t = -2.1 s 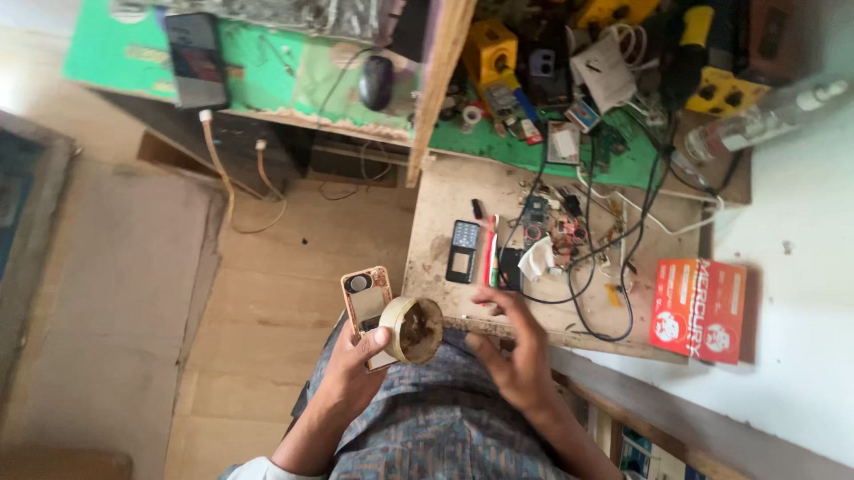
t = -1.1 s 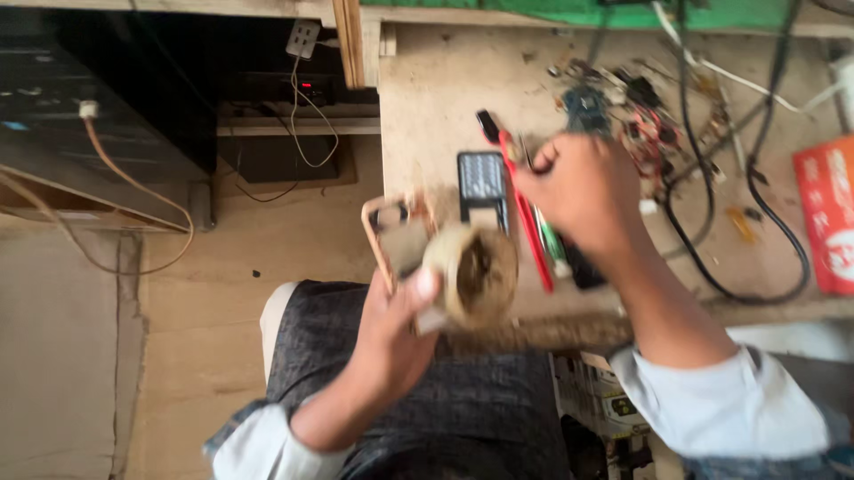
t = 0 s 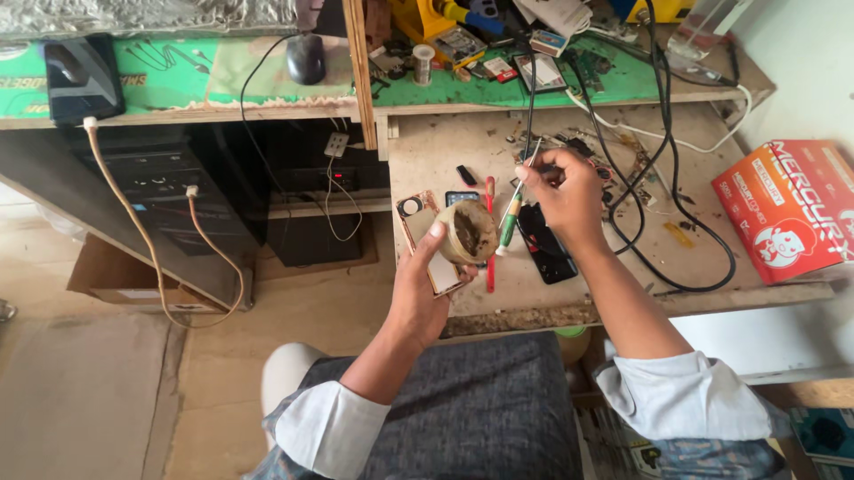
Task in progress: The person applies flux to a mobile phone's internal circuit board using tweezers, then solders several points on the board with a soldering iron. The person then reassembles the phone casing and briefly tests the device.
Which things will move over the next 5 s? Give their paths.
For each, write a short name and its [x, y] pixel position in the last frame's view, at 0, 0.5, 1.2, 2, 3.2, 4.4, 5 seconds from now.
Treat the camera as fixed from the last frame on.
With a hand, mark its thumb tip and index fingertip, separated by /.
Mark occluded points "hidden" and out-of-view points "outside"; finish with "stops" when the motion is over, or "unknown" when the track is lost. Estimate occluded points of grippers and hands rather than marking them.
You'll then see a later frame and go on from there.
rose-gold phone casing with display: [430, 243] [436, 250] [435, 262] [204, 377] [312, 353] [386, 327] [392, 328]
round plastic flux jar: [467, 232] [478, 249] [478, 270] [275, 361] [371, 353] [436, 340] [439, 340]
metal tweezers: [531, 160] [527, 173] [642, 209] hidden [509, 367] [517, 353] [515, 354]
small green screwdriver: [510, 220] [509, 216] [511, 242] stops
left hand: [439, 225]/[458, 217] [452, 247]/[469, 231] [437, 261]/[470, 245] [244, 396]/[240, 338] [341, 383]/[354, 325] [407, 346]/[422, 318] [424, 352]/[427, 320]
right hand: [506, 156]/[519, 153] [516, 178]/[526, 175] [634, 209]/[624, 209] [512, 332]/[505, 328] [490, 364]/[490, 348] [475, 343]/[486, 338] [465, 342]/[476, 337]

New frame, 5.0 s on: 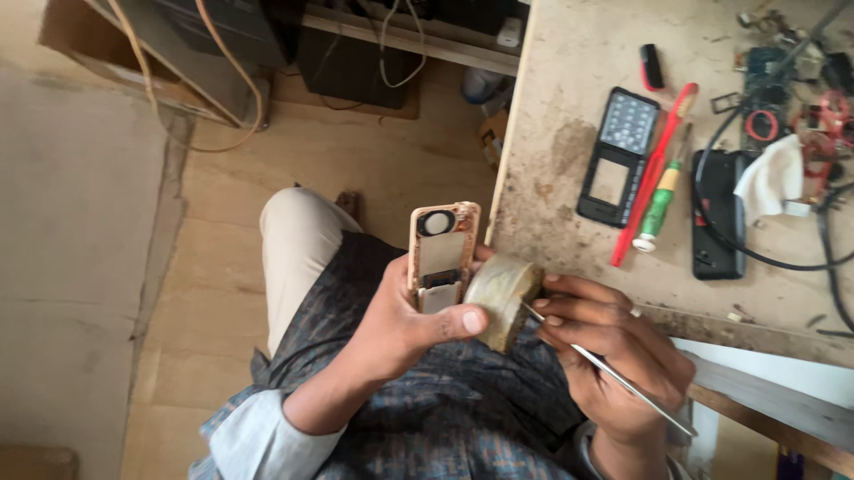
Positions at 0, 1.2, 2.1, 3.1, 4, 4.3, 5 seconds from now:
rose-gold phone casing with display: [442, 260] [444, 256] [442, 254] [438, 270] [434, 318] [515, 318] [564, 290]
round plastic flux jar: [502, 300] [505, 296] [505, 293] [494, 302] [590, 82] stops
metal tweezers: [610, 371] [601, 366] [601, 366] [628, 347] [645, 149] [752, 365] [620, 383]
left hand: [482, 318]/[489, 260] [485, 311]/[497, 259] [486, 308]/[495, 255] [448, 286]/[487, 272] [466, 362]/[453, 281] [510, 363]/[511, 268] [558, 335]/[574, 246]
right hand: [540, 322]/[556, 318] [538, 311]/[553, 314] [535, 309]/[550, 314] [548, 410]/[600, 333] [571, 134]/[649, 44] [811, 399]/[728, 315] [594, 352]/[614, 342]

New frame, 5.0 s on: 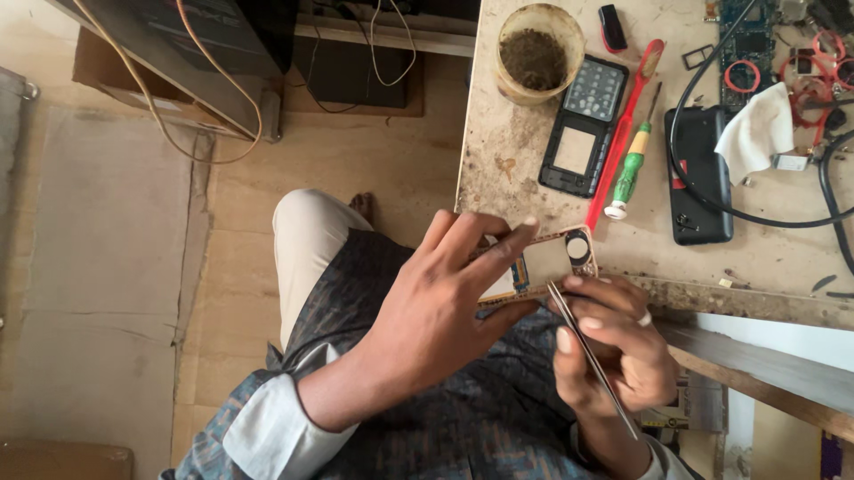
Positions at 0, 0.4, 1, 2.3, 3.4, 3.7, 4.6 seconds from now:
metal tweezers: [592, 360] [582, 351] [575, 350] [584, 336] [578, 345] [580, 360] [576, 358]
left hand: [527, 314]/[532, 223] [520, 319]/[503, 248] [518, 326]/[507, 260] [520, 310]/[515, 245] stops
right hand: [565, 330]/[586, 319] [555, 318]/[565, 314] [546, 311]/[555, 315] [553, 300]/[566, 303] [555, 309]/[564, 312] [550, 313]/[552, 314] [548, 325]/[548, 328]

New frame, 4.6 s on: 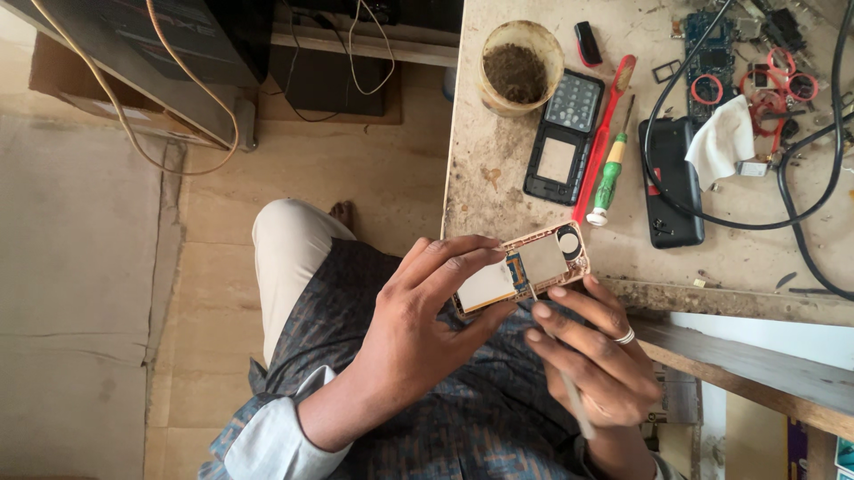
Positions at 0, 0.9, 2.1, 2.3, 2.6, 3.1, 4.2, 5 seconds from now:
metal tweezers: [560, 363] [569, 354] [562, 358] [560, 359] [562, 362] [592, 363] [571, 346] [581, 349]
right hand: [533, 331]/[533, 334] [540, 320]/[557, 322] [534, 314]/[544, 326] [532, 317]/[540, 326] [531, 320]/[536, 325] [547, 311]/[568, 320] [531, 302]/[551, 305] [548, 304]/[558, 309]

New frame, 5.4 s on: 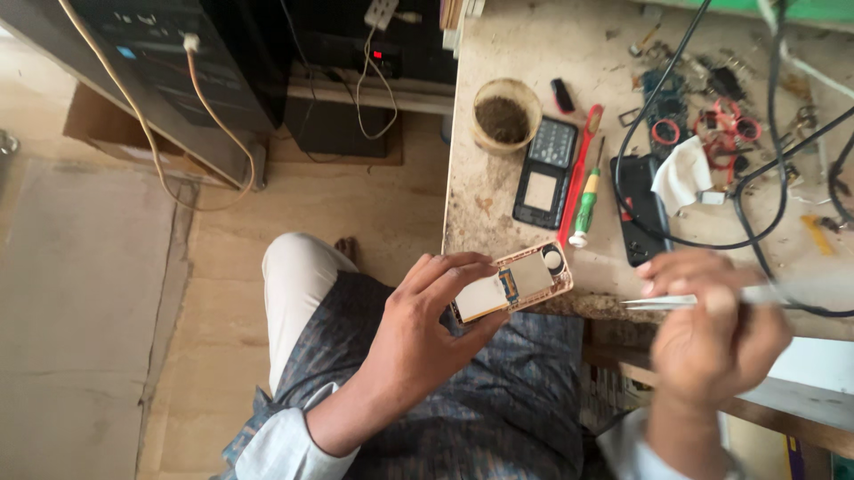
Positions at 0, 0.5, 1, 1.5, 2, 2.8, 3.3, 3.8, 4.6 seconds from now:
metal tweezers: [694, 301] [618, 175] [613, 193] stops
left hand: [497, 321]/[493, 272] [502, 311]/[497, 263] [502, 331]/[494, 279] [505, 336]/[497, 280] [504, 336]/[497, 280] [501, 339]/[495, 282] [500, 336]/[496, 280] [499, 332]/[487, 274] [482, 307]/[476, 265]
right hand: [705, 284]/[679, 283] [623, 184]/[649, 175] [561, 305]/[557, 296] [534, 317]/[529, 304] [535, 319]/[529, 308] [538, 313]/[521, 291] [536, 311]/[519, 289] [534, 320]/[529, 309] outside

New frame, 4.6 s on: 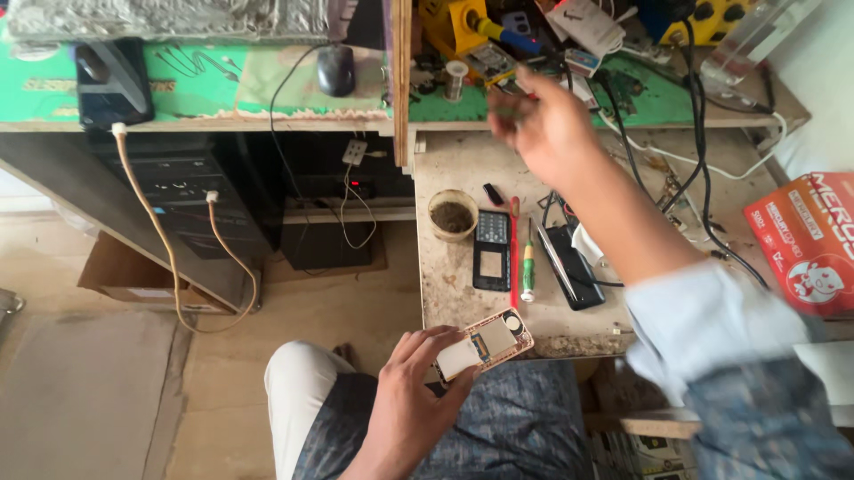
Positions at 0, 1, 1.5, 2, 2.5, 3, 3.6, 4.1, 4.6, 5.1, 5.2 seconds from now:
rose-gold phone casing with display: [479, 348] [483, 351] [482, 354] [491, 358] [499, 352] stops
blue and yellow soldering iron: [491, 29] [653, 267] [733, 385] [795, 452] [584, 424] [608, 414] [591, 452] [580, 447] stops
left hand: [470, 373]/[459, 336] [473, 378]/[462, 340] [471, 379]/[458, 340] [483, 390]/[467, 349] [496, 386]/[476, 342] [504, 391]/[480, 342] stops

